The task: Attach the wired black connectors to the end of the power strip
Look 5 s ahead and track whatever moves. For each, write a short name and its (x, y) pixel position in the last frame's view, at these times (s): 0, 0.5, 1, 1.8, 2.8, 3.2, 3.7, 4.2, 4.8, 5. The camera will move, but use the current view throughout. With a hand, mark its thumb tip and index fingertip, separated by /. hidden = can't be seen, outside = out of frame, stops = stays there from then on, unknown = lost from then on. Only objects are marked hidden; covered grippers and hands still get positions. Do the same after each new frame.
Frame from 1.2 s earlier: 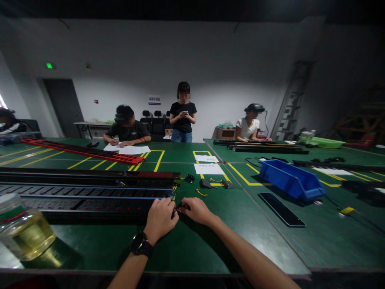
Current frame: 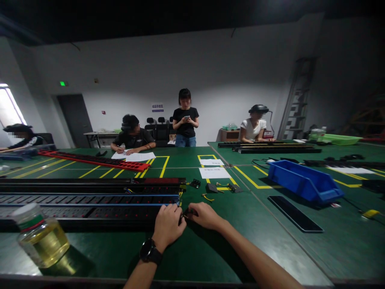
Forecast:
left hand: (181, 216)/(181, 218) (182, 216)/(181, 216) (181, 215)/(181, 215) (183, 215)/(181, 215) (190, 209)/(187, 208) (191, 200)/(193, 198) (190, 197)/(191, 196) (179, 187)/(182, 189) (180, 193)/(179, 197) (179, 193)/(178, 197)
right hand: (190, 216)/(189, 214) (190, 215)/(189, 214) (195, 205)/(195, 207) (220, 183)/(217, 182) (199, 191)/(195, 191) (195, 198)/(192, 200) (195, 196)/(191, 189) (200, 189)/(199, 182) (197, 194)/(196, 189) (196, 195)/(195, 191)

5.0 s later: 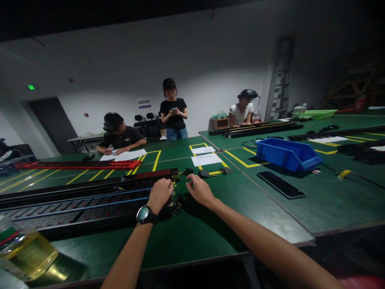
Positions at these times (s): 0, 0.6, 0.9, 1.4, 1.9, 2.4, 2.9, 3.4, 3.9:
black wired connector: (205, 174) (205, 174) (205, 174) (205, 174) (205, 174) (204, 177) (205, 175) (188, 185) (179, 189)
right hand: (188, 184)/(187, 180) (192, 179)/(191, 177) (214, 167)/(212, 166) (233, 163)/(230, 166) (209, 175)/(207, 169) (205, 178)/(204, 174) (204, 178)/(207, 169) (186, 191)/(183, 181) (180, 188)/(177, 182)

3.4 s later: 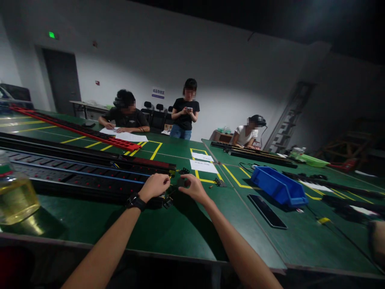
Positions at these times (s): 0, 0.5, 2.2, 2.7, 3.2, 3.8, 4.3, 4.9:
black wired connector: (183, 183) (174, 184) (171, 189) stops
short yellow wire: (194, 186) (194, 186) (194, 186) (194, 186) (190, 186) (188, 180) (188, 183) (182, 177)
right hand: (179, 188)/(180, 177) (176, 183)/(174, 176) (201, 172)/(198, 176) (194, 181)/(194, 178) (190, 186)/(188, 187) (188, 178)/(187, 178) (189, 177)/(188, 176) unknown

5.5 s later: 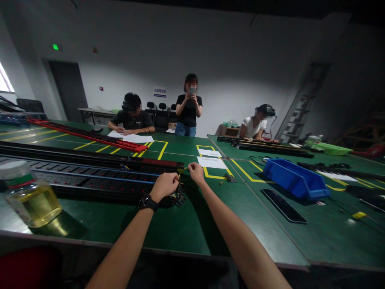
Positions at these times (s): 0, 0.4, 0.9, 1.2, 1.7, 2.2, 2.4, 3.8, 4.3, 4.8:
black wired connector: (193, 170) (193, 170) (193, 170) (193, 170) (201, 171) (202, 166) (195, 166) (189, 169) stops
right hand: (190, 166)/(188, 167) (189, 167)/(188, 165) (199, 168)/(196, 162) (196, 173)/(194, 166) (197, 172)/(202, 175) (203, 169)/(201, 168) (196, 168)/(194, 166) (191, 171)/(188, 168) (187, 170)/(188, 169) (187, 172)/(188, 170)

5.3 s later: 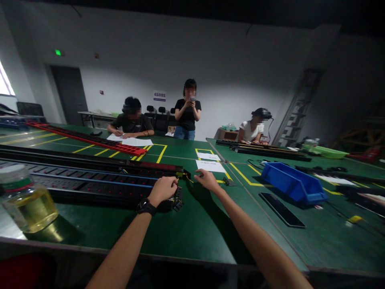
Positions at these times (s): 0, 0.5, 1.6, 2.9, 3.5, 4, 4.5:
left hand: (174, 185)/(177, 186) (174, 184)/(177, 185) (180, 178)/(180, 181) (178, 175)/(177, 177) (174, 174)/(175, 175) stops

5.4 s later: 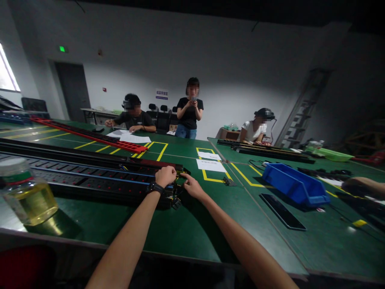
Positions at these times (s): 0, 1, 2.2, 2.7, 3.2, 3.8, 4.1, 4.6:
black wired connector: (226, 181) (226, 181) hidden (220, 179) (205, 179) (189, 180) (186, 176) (183, 180)
right hand: (185, 186)/(179, 175) (184, 182)/(181, 173) (215, 178)/(214, 176) (216, 179)/(222, 180) (201, 180)/(200, 177) (186, 179)/(187, 186) (187, 173)/(185, 180) (183, 174)/(181, 179)

